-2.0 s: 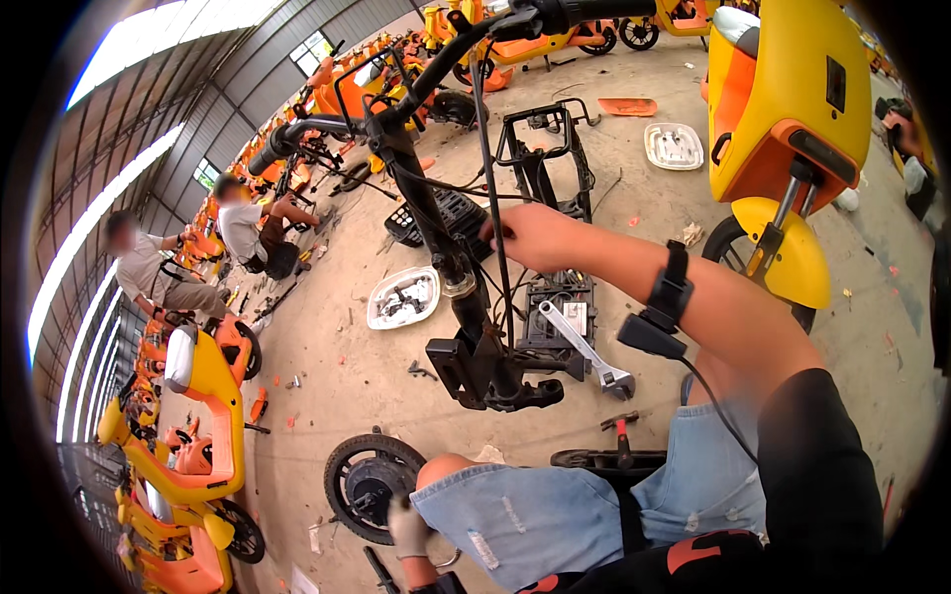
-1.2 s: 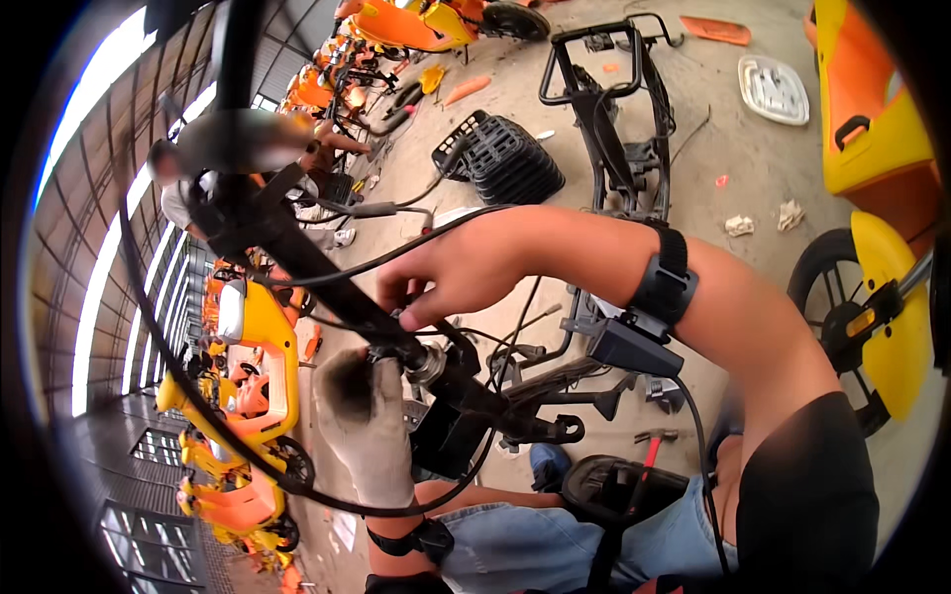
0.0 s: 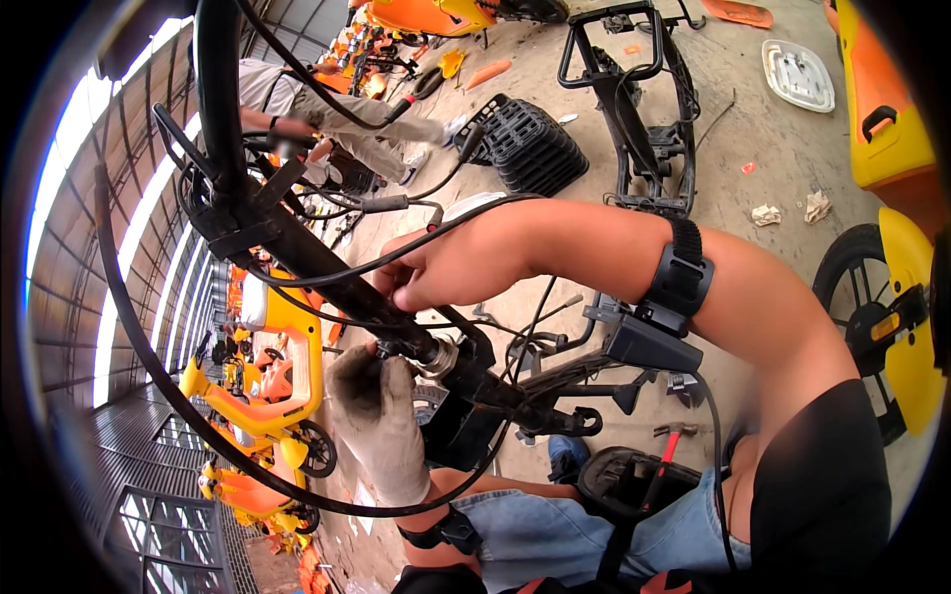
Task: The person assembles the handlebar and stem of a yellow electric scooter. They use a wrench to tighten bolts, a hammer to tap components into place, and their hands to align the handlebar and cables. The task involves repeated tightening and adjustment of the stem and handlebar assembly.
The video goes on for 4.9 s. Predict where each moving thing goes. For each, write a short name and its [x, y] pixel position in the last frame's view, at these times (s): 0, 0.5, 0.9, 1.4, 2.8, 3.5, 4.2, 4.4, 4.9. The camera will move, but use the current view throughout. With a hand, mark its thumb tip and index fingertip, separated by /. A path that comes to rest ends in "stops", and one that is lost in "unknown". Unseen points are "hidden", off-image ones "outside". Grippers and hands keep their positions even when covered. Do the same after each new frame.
black handlebar with stem and cables: [260, 223] [262, 224] [256, 224] [257, 228] [236, 270] [248, 229] [316, 185] [335, 165] [346, 158]
left hand: [391, 360]/[366, 348] [386, 361]/[366, 348] [381, 363]/[364, 348] [384, 366]/[365, 348] [345, 371]/[340, 364] [380, 368]/[367, 352] [424, 345]/[390, 327] [426, 342]/[402, 331] [420, 351]/[400, 345]
right hand: [386, 301]/[400, 300] [387, 287]/[400, 299] [386, 305]/[394, 314] [392, 301]/[381, 294] [351, 314]/[366, 320] [391, 306]/[390, 304] [404, 275]/[396, 276] [424, 277]/[405, 268] [408, 266]/[411, 278]

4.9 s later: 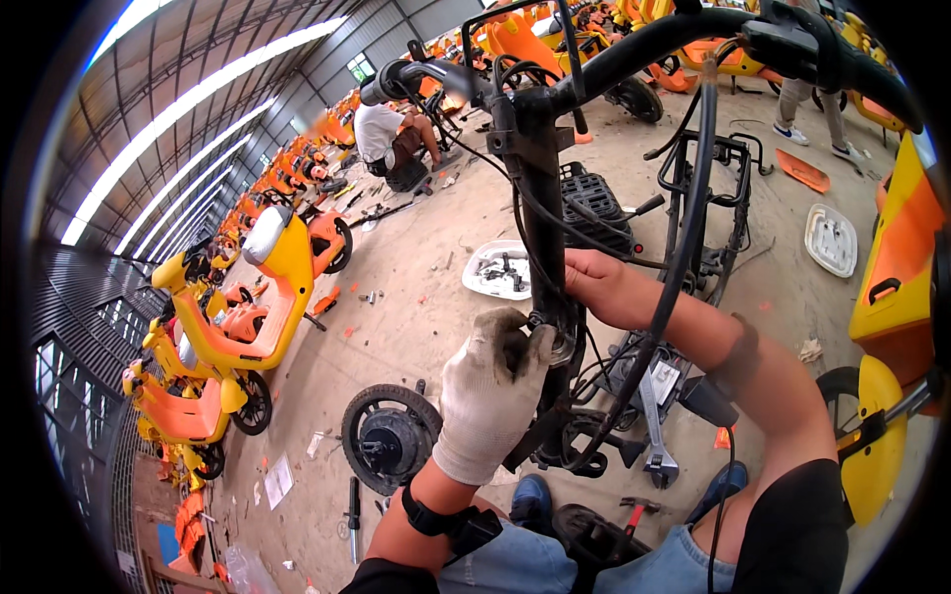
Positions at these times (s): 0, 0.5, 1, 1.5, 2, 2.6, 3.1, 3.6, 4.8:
black handlebar with stem and cables: [535, 148] [539, 149] [528, 147] [502, 157] [455, 140] [482, 150] [508, 152] [513, 150] [571, 137]
left hand: [544, 335]/[521, 324] [539, 340]/[515, 327] [543, 333]/[519, 323] [483, 308]/[497, 305] [484, 303]/[517, 310] [510, 312]/[532, 305] [517, 319]/[531, 309] [515, 321]/[530, 313] [519, 301]/[551, 302]
right hand: [548, 263]/[527, 275] [555, 260]/[536, 256] [558, 246]/[541, 297] [579, 296]/[544, 312] [565, 362]/[526, 326] [564, 349]/[531, 305] [572, 351]/[535, 301] [575, 349]/[535, 296] [586, 335]/[573, 273]

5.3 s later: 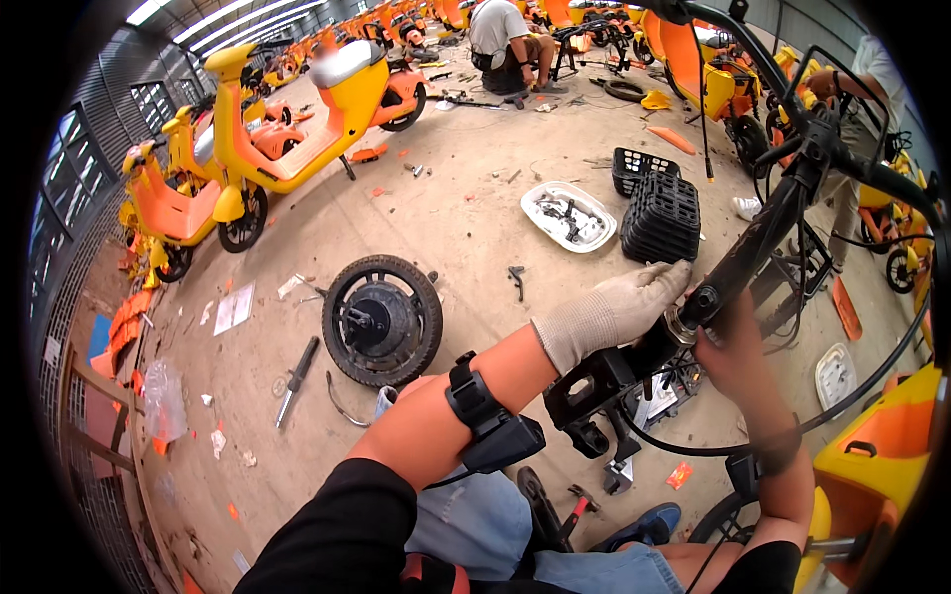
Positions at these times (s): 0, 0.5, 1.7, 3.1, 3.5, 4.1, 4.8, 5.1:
black handlebar with stem and cables: [802, 171] [813, 180] [823, 179] [776, 170] [785, 171] [777, 161] [757, 150] [747, 142]
left hand: [676, 278]/[681, 281] [685, 289]/[687, 287] [705, 291]/[697, 286] [688, 271]/[695, 267] [703, 265]/[707, 259] [701, 265]/[705, 263] [678, 260]/[681, 255] [667, 253]/[670, 251]
right hand: [693, 331]/[709, 278] [707, 332]/[718, 282] [710, 316]/[725, 268] [712, 303]/[718, 276] [713, 315]/[726, 286] [713, 306]/[728, 281] [697, 311]/[716, 284] [695, 310]/[713, 288]

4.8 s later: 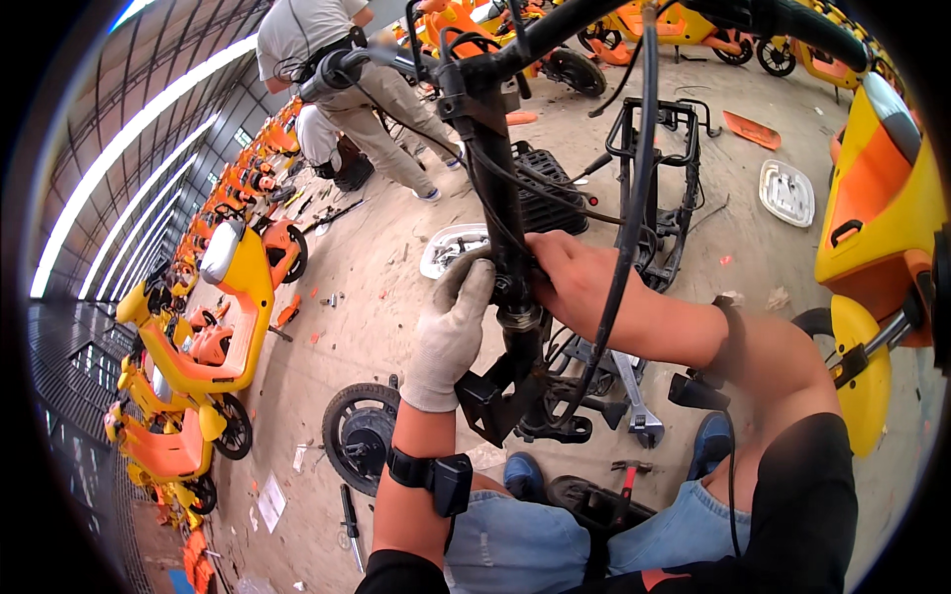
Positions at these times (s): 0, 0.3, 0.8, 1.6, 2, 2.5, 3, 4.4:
black handlebar with stem and cables: [481, 116] [470, 118] [446, 122] [445, 127] [450, 125] [494, 121] [476, 116] [481, 116]
left hand: [480, 265]/[491, 253] [472, 264]/[486, 254] [467, 268]/[477, 266] [461, 276]/[490, 250] [524, 309]/[497, 251] [549, 313]/[509, 254] [542, 279]/[530, 265] [548, 275]/[526, 261]
right hand: [537, 285]/[534, 251] [535, 284]/[535, 255] [527, 282]/[524, 256] [540, 282]/[536, 255] [539, 265]/[537, 251] [540, 223]/[540, 214] [532, 171]/[531, 167] [516, 105]/[495, 126]

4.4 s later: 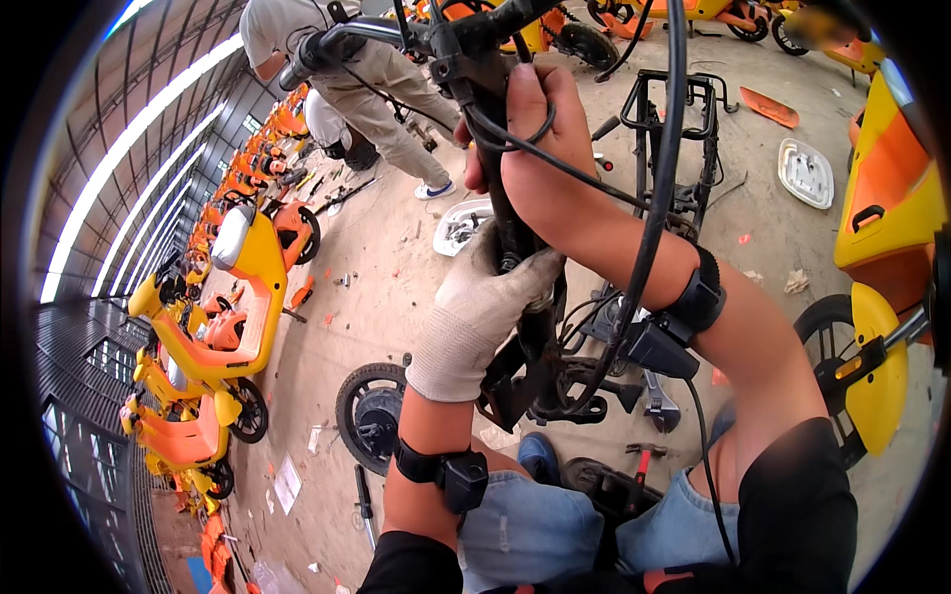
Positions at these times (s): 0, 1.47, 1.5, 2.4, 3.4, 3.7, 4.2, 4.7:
black handlebar with stem and cables: [483, 82] [489, 83] [490, 82] [490, 81] [468, 93] [465, 91] [469, 97] [510, 196]
left hand: [560, 252]/[537, 237] [555, 266]/[544, 237] [555, 266]/[544, 237] [558, 252]/[539, 241] [520, 274]/[491, 271] [519, 269]/[494, 285] [515, 260]/[493, 279] [529, 267]/[495, 283]
right hand: [520, 68]/[499, 92] [521, 65]/[503, 92] [520, 65]/[504, 92] [527, 65]/[501, 93] [512, 94]/[496, 120] [510, 95]/[490, 114] [518, 99]/[508, 125] [526, 155]/[514, 171]

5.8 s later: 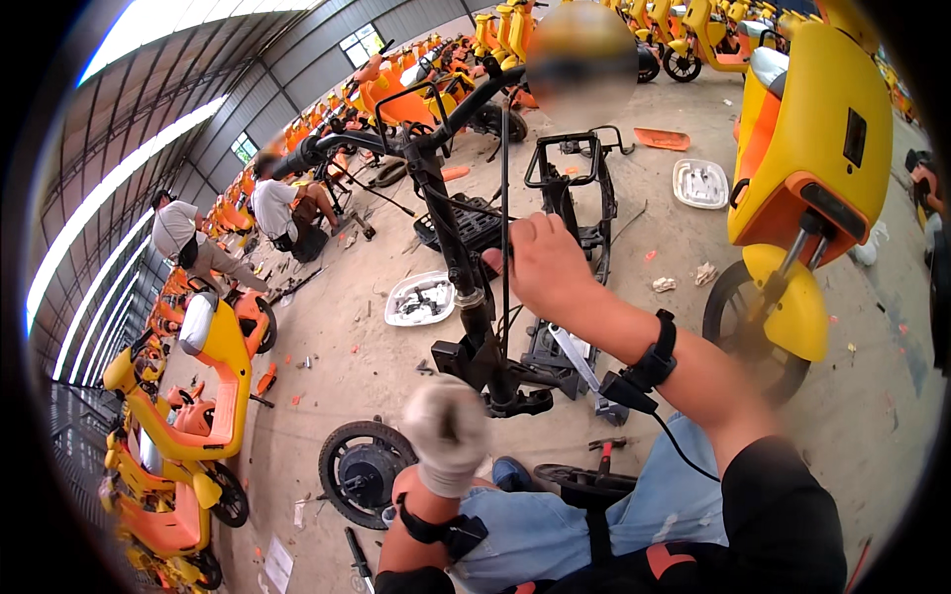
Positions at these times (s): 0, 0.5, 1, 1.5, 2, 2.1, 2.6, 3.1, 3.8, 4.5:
red-handled claw hammer: [605, 459] [605, 459] [614, 432] [409, 482] [400, 324] [406, 319] [423, 320] [391, 311] [390, 301] [384, 338]
left hand: [475, 380]/[475, 390] [609, 470]/[598, 475] [622, 434]/[616, 442] [400, 539]/[415, 502] [390, 360]/[418, 350] [401, 359]/[424, 348] [430, 362]/[443, 360] [376, 341]/[396, 364] [395, 357]/[418, 357] [407, 340]/[413, 350]
right hand: [497, 246]/[521, 243] [583, 299]/[578, 307] [631, 280]/[627, 287] [586, 282]/[581, 287] [576, 294]/[574, 298] [578, 292]/[576, 298] [563, 305]/[561, 306] [555, 305]/[554, 306] [526, 318]/[530, 302] [460, 279]/[453, 266]

